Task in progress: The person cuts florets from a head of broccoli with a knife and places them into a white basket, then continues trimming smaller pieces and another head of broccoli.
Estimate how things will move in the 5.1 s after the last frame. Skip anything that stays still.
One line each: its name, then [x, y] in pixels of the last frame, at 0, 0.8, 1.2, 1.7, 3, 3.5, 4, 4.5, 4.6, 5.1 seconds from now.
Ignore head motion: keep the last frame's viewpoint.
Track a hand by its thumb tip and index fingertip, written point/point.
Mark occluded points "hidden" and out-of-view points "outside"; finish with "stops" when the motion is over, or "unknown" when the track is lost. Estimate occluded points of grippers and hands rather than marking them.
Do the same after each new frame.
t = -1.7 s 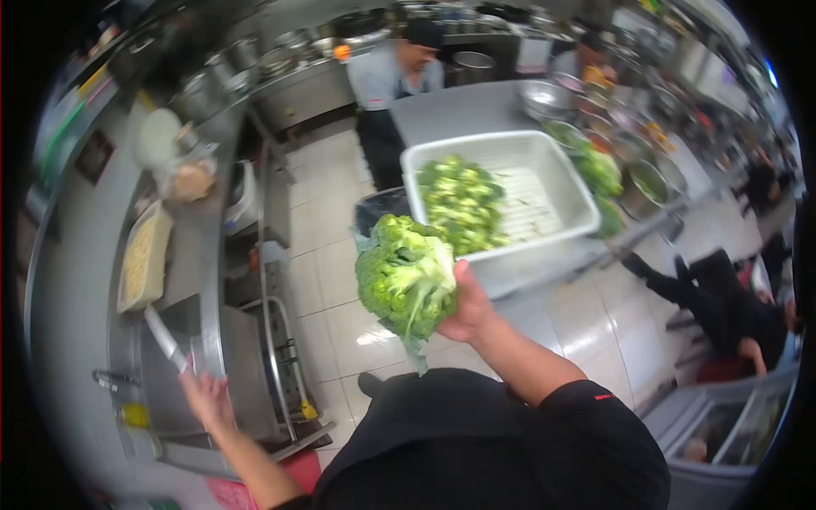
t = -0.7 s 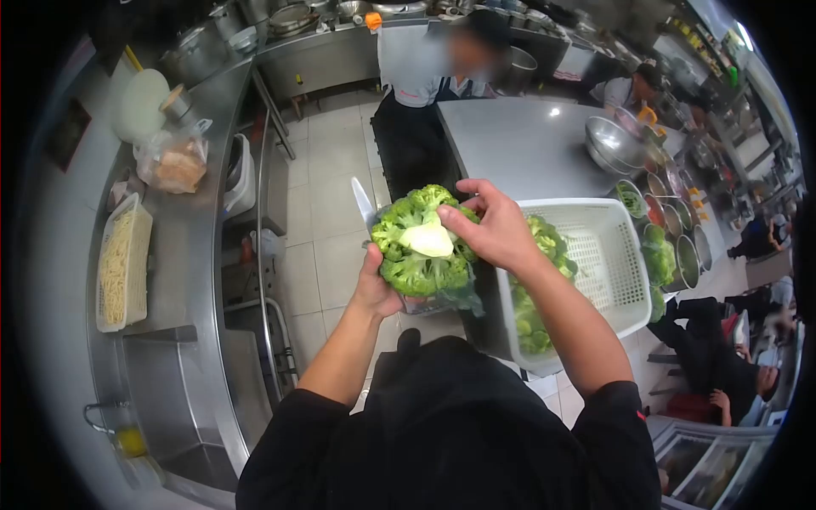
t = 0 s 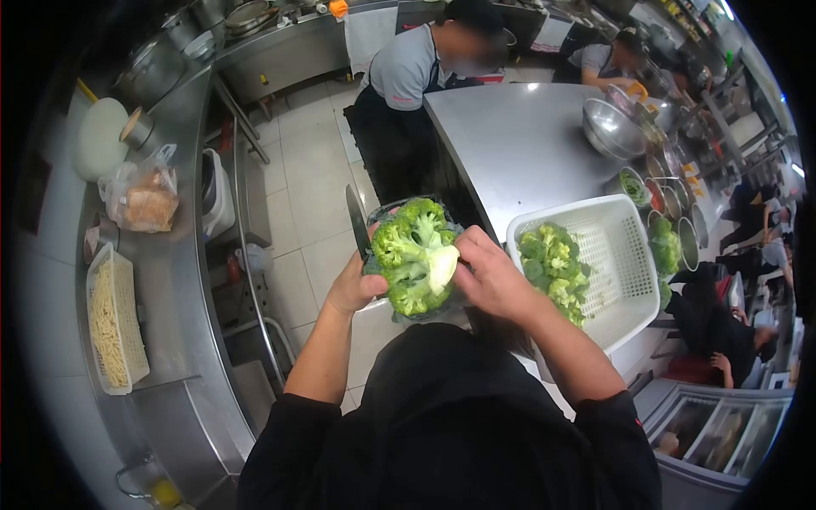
kitchen knife: [360, 227] [401, 213] [364, 215] [370, 207] [373, 211] [378, 227] [338, 217] [366, 232] [373, 235] [360, 245]
head of broccoli: [414, 258] [432, 232] [412, 225] [419, 202] [422, 206] [424, 214] [399, 233] [409, 230] [419, 243] [427, 255]
dark green broccoli leaf: hidden hidden hidden hidden hidden [450, 247] [491, 170] hidden hidden hidden
left hand: [376, 282]/[404, 223] [438, 254]/[418, 210] [396, 228]/[405, 220] [386, 198]/[415, 198] [394, 204]/[421, 206] [390, 217]/[423, 210] [354, 248]/[394, 215] [402, 269]/[404, 229] [405, 273]/[406, 234] [403, 293]/[402, 224]
right hand: [452, 269]/[449, 259] [446, 249]/[425, 230] [465, 234]/[466, 225] [438, 239]/[453, 225] [462, 251]/[457, 238] [445, 245]/[445, 222] [490, 178]/[502, 153] [418, 263]/[402, 243] [422, 269]/[405, 255] [476, 221]/[468, 213]

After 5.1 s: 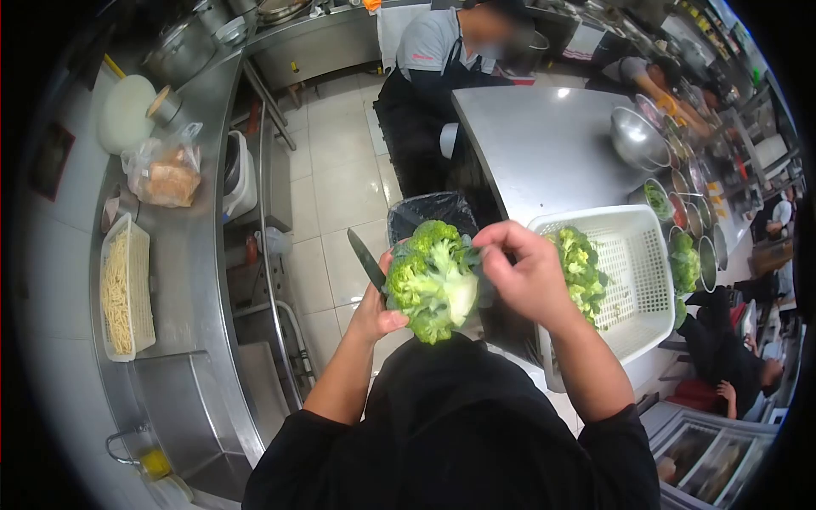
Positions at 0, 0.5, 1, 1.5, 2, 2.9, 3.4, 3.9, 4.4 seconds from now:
kitchen knife: [370, 264] [385, 273] [345, 249] [355, 250] [355, 267] [338, 253] [329, 274] [496, 260] [648, 310]
head of broccoli: [432, 280] [443, 292] [412, 282] [417, 291] [420, 295] [379, 306] [381, 308] [576, 341] [673, 373]
left hand: [405, 315]/[414, 244] [414, 326]/[429, 247] [361, 302]/[397, 259] [347, 301]/[392, 255] [379, 308]/[403, 253] [342, 291]/[385, 269] [340, 303]/[367, 283] [495, 289]/[517, 280] [647, 326]/[631, 323]
right hand: [483, 252]/[476, 244] [470, 255]/[467, 246] [494, 284]/[490, 284] [471, 294]/[480, 292] [504, 308]/[504, 309] [479, 316]/[480, 281] [483, 315]/[487, 307] [547, 395]/[590, 337] [666, 370]/[655, 322]

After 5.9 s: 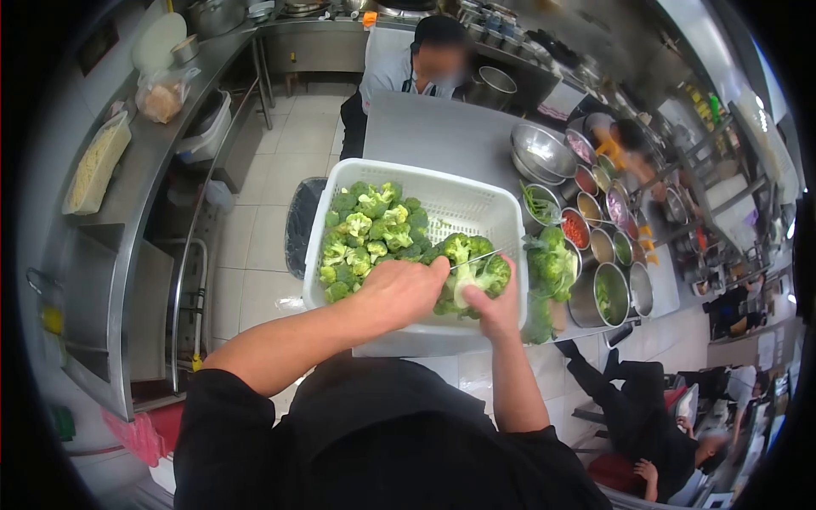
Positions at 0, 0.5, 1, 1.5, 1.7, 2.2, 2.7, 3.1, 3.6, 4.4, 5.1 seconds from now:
kitchen knife: [467, 261] [438, 237] [467, 254] [374, 219] [370, 224] [378, 217] [411, 201] [435, 219] [439, 238] [424, 227] [457, 235]
head of broccoli: [469, 272] [471, 267] [484, 266] [491, 273] [452, 290] [439, 294] [439, 294] [439, 294] [439, 294] [441, 292] [479, 264]
broccoli floret: hidden hidden [448, 222] [448, 222] [448, 222] [446, 211] [447, 228] [455, 230] [456, 236] [479, 233] hidden
left hand: [433, 283]/[424, 276] [426, 273]/[413, 270] [444, 283]/[437, 276] [369, 243]/[366, 256] [363, 249]/[360, 261] [378, 243]/[374, 245] [421, 224]/[416, 217] [418, 245]/[411, 238] [416, 262]/[407, 260] [419, 241]/[405, 246] [467, 255]/[447, 257]
right hand: [465, 289]/[490, 252] [486, 274]/[482, 249] [485, 276]/[499, 249] [494, 281]/[506, 251] [457, 286]/[470, 259] [452, 225]/[452, 209] [445, 240]/[449, 225] [449, 239]/[451, 232] [454, 241]/[454, 237] [453, 314]/[459, 263] [470, 290]/[493, 260]

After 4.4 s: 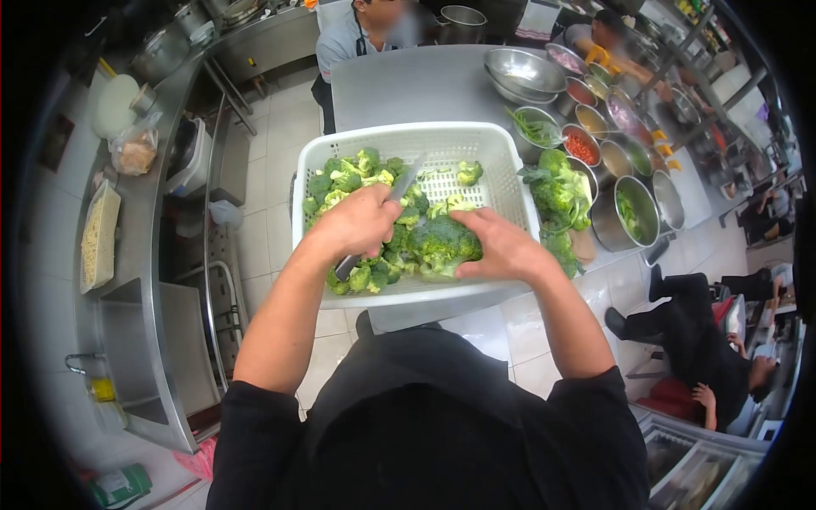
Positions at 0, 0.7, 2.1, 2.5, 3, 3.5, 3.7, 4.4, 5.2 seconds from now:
kitchen knife: [402, 184] [444, 181] [471, 212] [426, 177] [459, 236] [458, 244] [435, 191] [464, 227] [449, 218]
head of broccoli: [445, 246] [478, 207] [474, 214] [474, 226] [469, 232] [471, 232] [461, 229] stops
left hand: [398, 200]/[388, 209] [460, 200]/[441, 208] [451, 238]/[444, 236] [412, 204]/[403, 206] [430, 257]/[426, 252] [432, 246]/[429, 245] [416, 213]/[408, 213] [443, 245]/[440, 242] [432, 241]/[433, 235]
right hand: [462, 268]/[457, 211] [474, 237]/[492, 198] [474, 233]/[498, 210] [490, 248]/[485, 212] [477, 253]/[496, 222] [474, 253]/[497, 225] [475, 253]/[485, 223] [488, 254]/[487, 228] [481, 250]/[487, 219]

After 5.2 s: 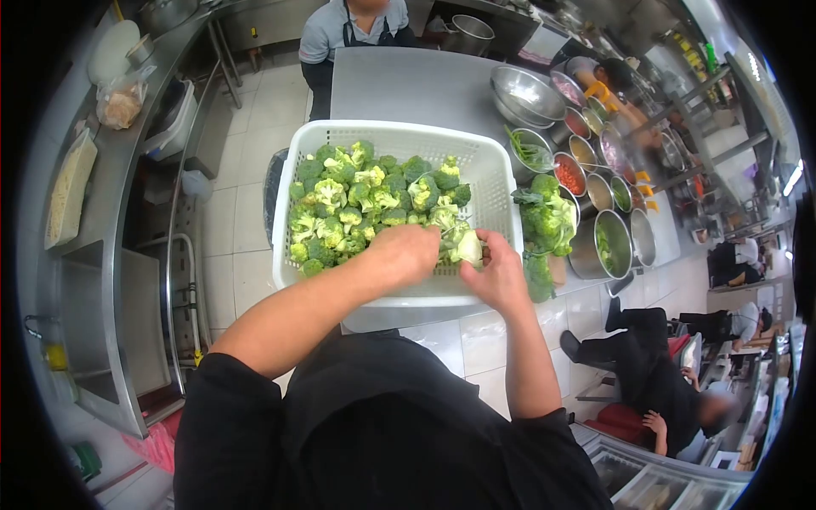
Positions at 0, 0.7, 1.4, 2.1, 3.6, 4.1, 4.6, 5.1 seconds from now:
kitchen knife: [439, 227] [428, 218] [467, 219] [423, 180] [447, 206] [464, 232] [473, 223] [482, 214]
head of broccoli: [454, 237] [444, 236] [467, 231] [457, 224] [469, 230] [464, 230] [462, 234] [481, 234]
left hand: [422, 248]/[421, 241] [404, 232]/[402, 236] [444, 244]/[438, 237] [452, 210]/[430, 189] [432, 217]/[417, 217] [427, 246]/[426, 239] [437, 214]/[420, 226] [451, 230]/[438, 226]
right hand: [467, 263]/[477, 233] [459, 264]/[466, 227] [462, 252]/[484, 226] [460, 246]/[484, 217] [464, 256]/[484, 229] [464, 271]/[472, 239] [464, 271]/[474, 241] [503, 231]/[489, 226]

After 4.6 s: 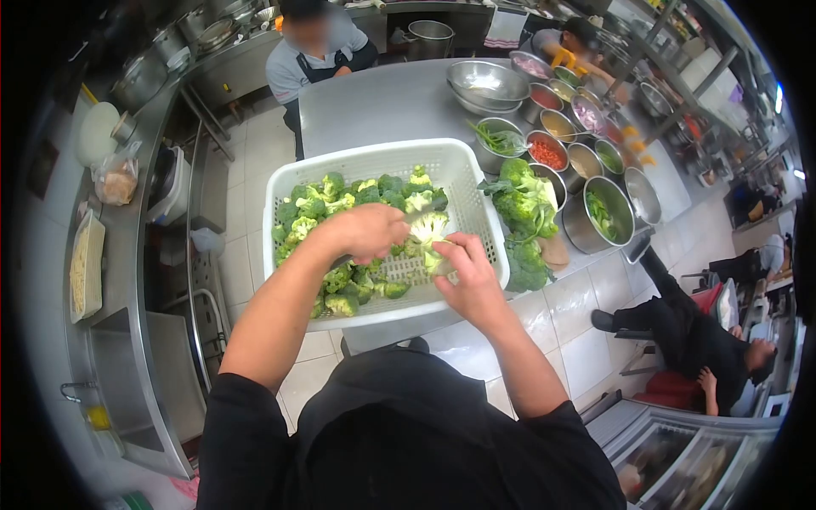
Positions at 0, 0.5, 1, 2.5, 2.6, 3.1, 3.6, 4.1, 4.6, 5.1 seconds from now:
kitchen knife: [440, 227] [446, 216] [444, 216] [427, 214] [423, 211] [403, 217] [399, 203] [437, 225] stops
head of broccoli: [431, 240] [452, 235] [457, 238] [428, 241] [425, 241] [425, 214] [448, 218] [449, 222] [439, 249] [447, 232]
pale broccoli stalk piece: hidden hidden hidden [406, 233] [403, 232] [404, 173] stops
left hand: [401, 226]/[391, 241] [418, 238]/[407, 237] [419, 241]/[412, 238] [390, 247]/[415, 211] [385, 241]/[406, 203] [387, 244]/[373, 243] [395, 226]/[385, 225] [422, 246]/[409, 244] [396, 250]/[396, 241] [432, 252]/[421, 249]
right hand: [442, 275]/[442, 244] [470, 228]/[460, 225] [454, 238]/[463, 221] [457, 218]/[440, 215] [445, 224]/[438, 211] [420, 222]/[441, 192] [467, 219]/[445, 196] [467, 224]/[440, 204] [451, 244]/[435, 235] [462, 216]/[448, 204]

